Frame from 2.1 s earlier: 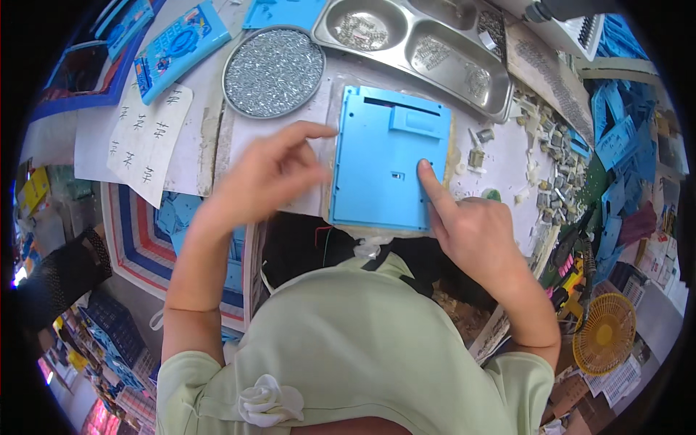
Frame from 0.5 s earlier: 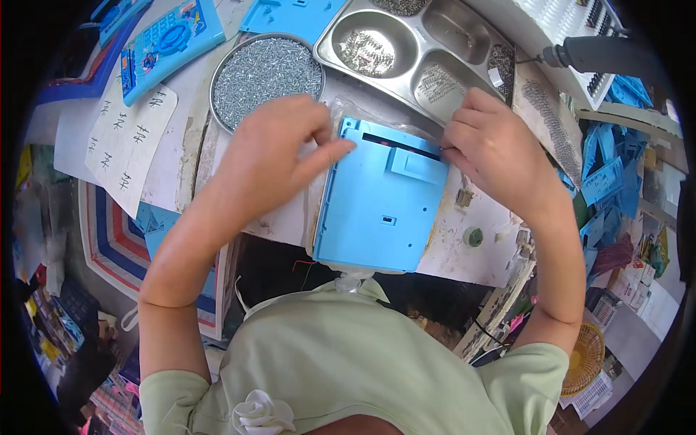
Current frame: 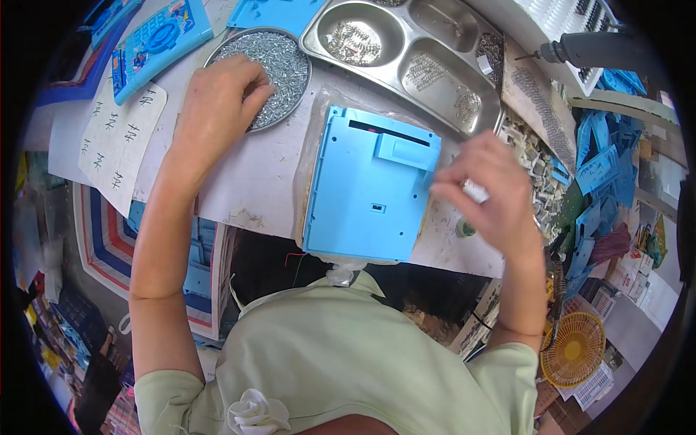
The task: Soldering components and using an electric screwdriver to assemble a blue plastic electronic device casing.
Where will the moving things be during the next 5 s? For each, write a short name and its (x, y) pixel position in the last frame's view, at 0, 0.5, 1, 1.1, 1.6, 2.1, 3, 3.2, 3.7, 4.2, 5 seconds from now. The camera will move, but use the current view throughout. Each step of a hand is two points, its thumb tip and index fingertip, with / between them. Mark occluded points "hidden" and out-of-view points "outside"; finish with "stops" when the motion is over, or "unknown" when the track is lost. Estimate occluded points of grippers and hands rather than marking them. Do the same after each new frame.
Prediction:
grey electric screwdriver: (604, 50) (604, 50) (598, 55) (597, 56) (592, 61) (553, 326) (548, 308) (541, 339) (498, 356) (505, 331) (568, 171)
left hand: (270, 88)/(256, 84) (282, 127)/(282, 122) (294, 202)/(286, 206) (285, 201)/(278, 205) (346, 243)/(345, 241) (371, 236)/(383, 228) (256, 73)/(256, 64) (268, 68)/(267, 60) (372, 222)/(375, 212) (376, 221)/(378, 210) (372, 231)/(373, 222)
right hand: (439, 190)/(452, 182) (423, 207)/(437, 196) (388, 234)/(407, 227) (389, 237)/(409, 225) unknown

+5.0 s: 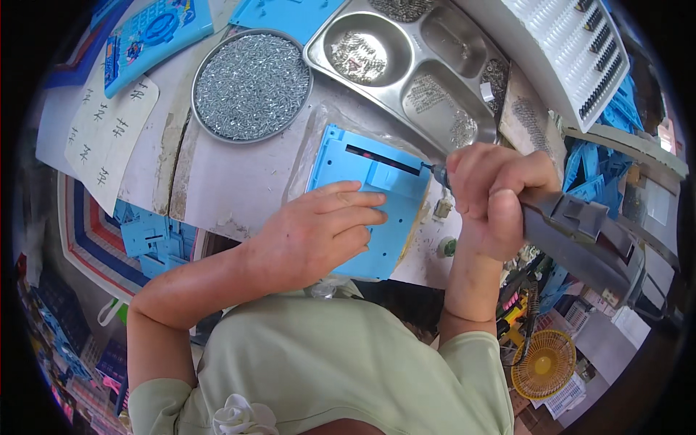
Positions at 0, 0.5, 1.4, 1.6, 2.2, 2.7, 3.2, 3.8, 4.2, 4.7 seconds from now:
grey electric screwdriver: (555, 226) (548, 338) (518, 271) (506, 172) (475, 134) (484, 136) (486, 208) (412, 375) (382, 396) (369, 338)
left hand: (357, 249)/(358, 242) (356, 241)/(357, 234) (311, 214)/(299, 200) (296, 193)/(286, 184) (295, 192)/(293, 178) (297, 199)/(283, 191) (297, 204)/(290, 189) (307, 214)/(305, 200) (268, 216)/(265, 209) (287, 239)/(271, 237)
right hand: (497, 199)/(504, 186) (524, 412)/(541, 349) (510, 290)/(486, 200) (444, 139)/(419, 91) (366, 106)/(362, 80) (353, 118)/(384, 90) (402, 162)/(419, 171) (382, 405)/(376, 305) (311, 389)/(331, 321) (278, 306)/(300, 287)

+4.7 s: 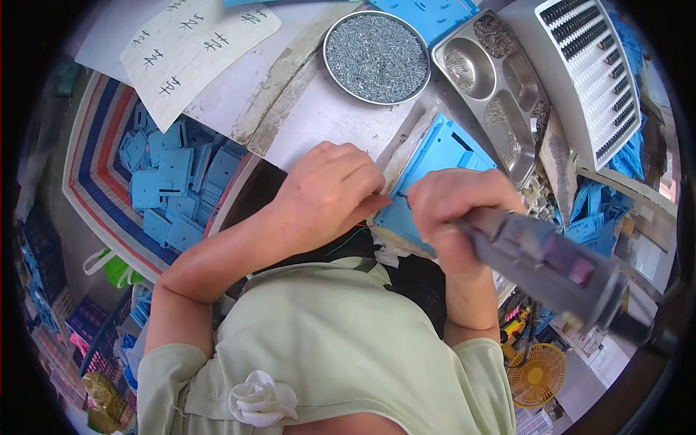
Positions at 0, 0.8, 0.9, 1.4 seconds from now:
grey electric screwdriver: (522, 250) (504, 314) (487, 326) (577, 279)
left hand: (376, 200)/(371, 192) (343, 167)/(367, 114) (352, 165)/(376, 128) (434, 211)/(457, 200)
right hand: (430, 234)/(458, 216) (401, 292)/(432, 273) (395, 297)/(422, 272) (569, 261)/(565, 242)

